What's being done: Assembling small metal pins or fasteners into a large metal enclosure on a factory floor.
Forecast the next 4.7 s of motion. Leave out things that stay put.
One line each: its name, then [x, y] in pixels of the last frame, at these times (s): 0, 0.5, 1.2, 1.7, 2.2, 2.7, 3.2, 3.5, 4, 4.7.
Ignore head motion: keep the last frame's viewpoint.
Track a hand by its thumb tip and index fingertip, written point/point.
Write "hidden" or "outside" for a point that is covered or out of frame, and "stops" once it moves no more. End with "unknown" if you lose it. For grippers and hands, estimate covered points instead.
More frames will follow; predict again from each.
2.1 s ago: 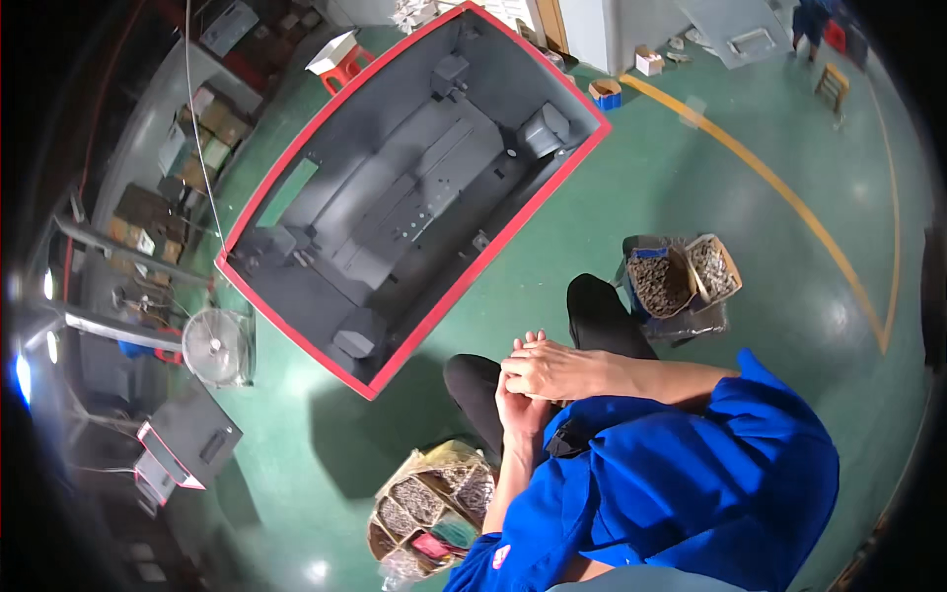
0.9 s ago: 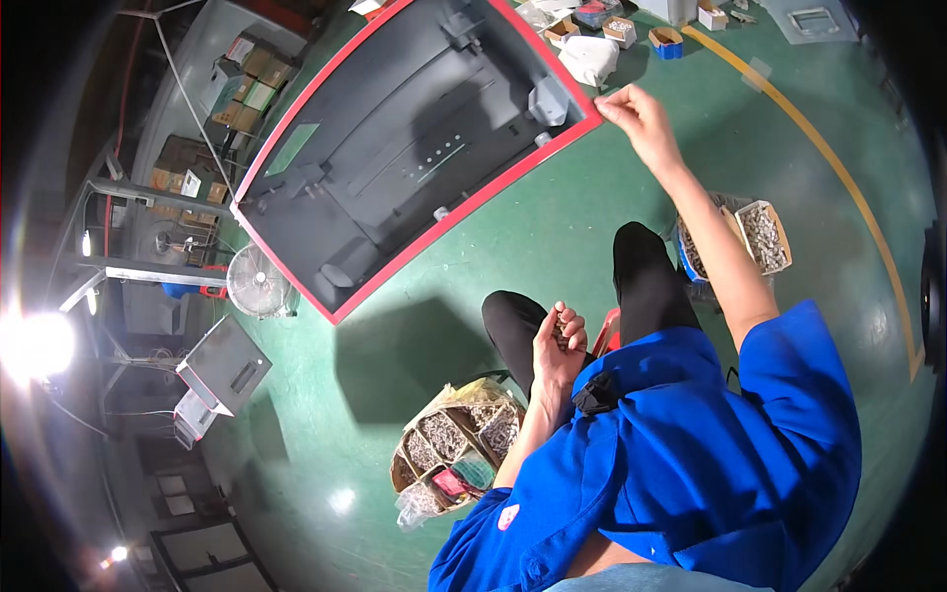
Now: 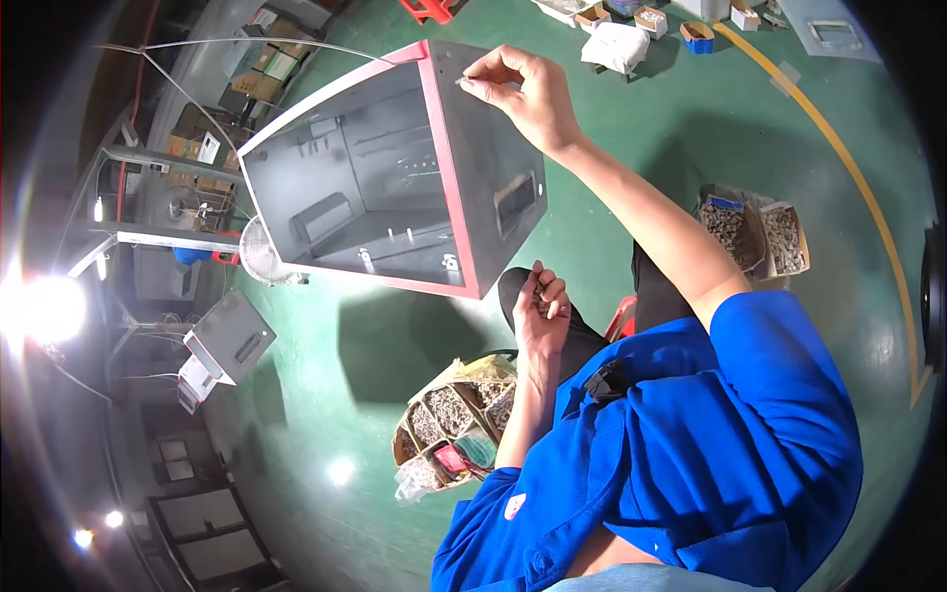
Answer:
dark gray metal enclosure with red rim: [397, 175] [396, 191] [389, 174] [361, 188] [373, 191] stops
handful of small pale pins: [542, 303] [516, 302] [439, 312] [426, 316] [479, 316] [537, 315] [595, 314] [593, 304] [589, 278] [597, 299]
small pale pin: [462, 81] [447, 98] [352, 194] hidden hidden hidden hidden hidden hidden hidden
small pale pin: hidden hidden hidden hidden hidden hidden hidden [606, 276] [643, 209] [676, 234]
left hand: [528, 274]/[536, 264] [501, 277]/[506, 266] [421, 294]/[421, 285] [409, 297]/[406, 288] [528, 283]/[534, 289] [601, 308]/[606, 314] [601, 296]/[612, 294] [587, 281]/[598, 282] [564, 251]/[595, 218] [587, 269]/[602, 247]
right hand: [468, 85]/[474, 80] [440, 105]/[451, 96] [541, 192]/[560, 183] [661, 245]/[672, 246] [623, 306]/[629, 293] [610, 310]/[614, 303] [603, 308]/[608, 296] [611, 266]/[616, 264] [653, 214]/[651, 206] [681, 234]/[685, 231]

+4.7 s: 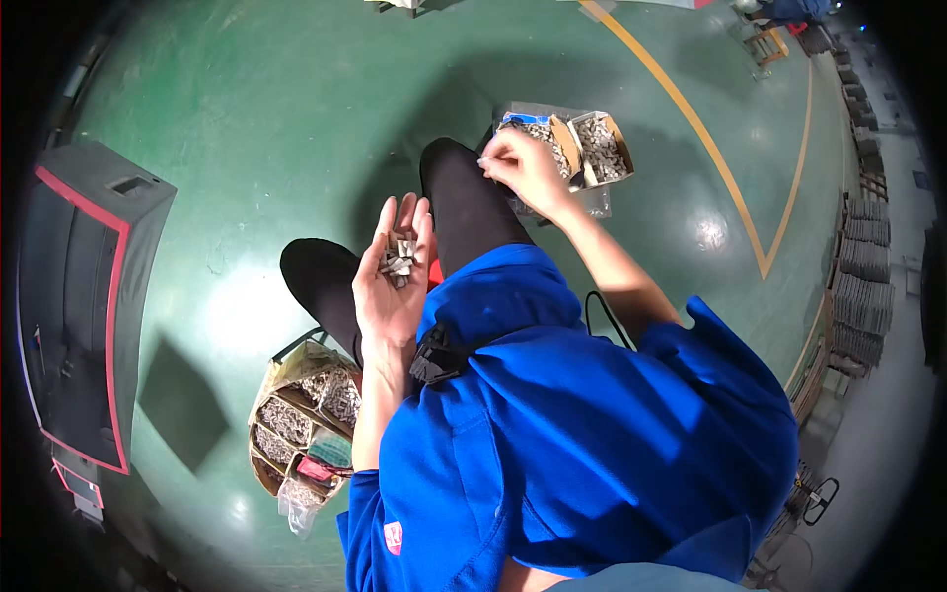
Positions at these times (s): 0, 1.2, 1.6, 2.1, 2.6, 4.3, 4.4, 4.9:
handful of small pale pins: [398, 259] [394, 255] [386, 257] [388, 264] hidden [373, 264] [373, 262] [361, 271]
small pale pin: [481, 161] [410, 256] [397, 260] [441, 51] hidden hidden hidden hidden
left hand: [377, 226]/[392, 193] [344, 242]/[377, 184] [346, 240]/[366, 185] [359, 248]/[372, 210] unknown
right hand: [487, 160]/[492, 156] [429, 257]/[422, 238] [416, 258]/[409, 243] [462, 54]/[465, 50] unknown

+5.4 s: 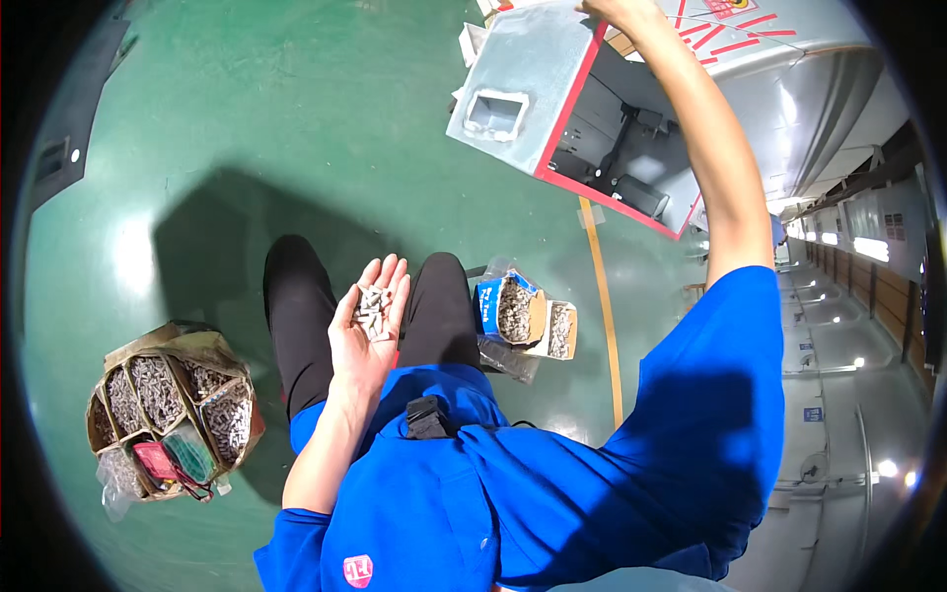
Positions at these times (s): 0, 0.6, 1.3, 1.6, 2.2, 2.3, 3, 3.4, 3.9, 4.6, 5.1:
light gray metal enclosure with red rim: [574, 115] [600, 115] [596, 175] [598, 170] [598, 147] [594, 145] [594, 144] [612, 168] [626, 176] [571, 153] [571, 149]
handful of small pale pins: [373, 312] [385, 318] [353, 332] [355, 330] [348, 326] [347, 322] [347, 327] [349, 327] [350, 326] [363, 333] [249, 382]
left hand: [353, 286]/[376, 259] [370, 290]/[392, 272] [355, 307]/[364, 312] [355, 309]/[366, 312] [347, 304]/[354, 311] [342, 303]/[351, 305] [344, 306]/[355, 305] [348, 309]/[359, 304] [346, 306]/[357, 306] [354, 295]/[358, 322] [225, 359]/[241, 353]
right hand: outside/[602, 7] [560, 111]/[576, 108] [635, 233]/[640, 216] [653, 262]/[663, 254] [649, 247]/[663, 247] [644, 243]/[657, 244] [630, 233]/[650, 241] [655, 265]/[666, 265] [664, 276]/[675, 275] [652, 202]/[649, 197] [672, 222]/[673, 202]

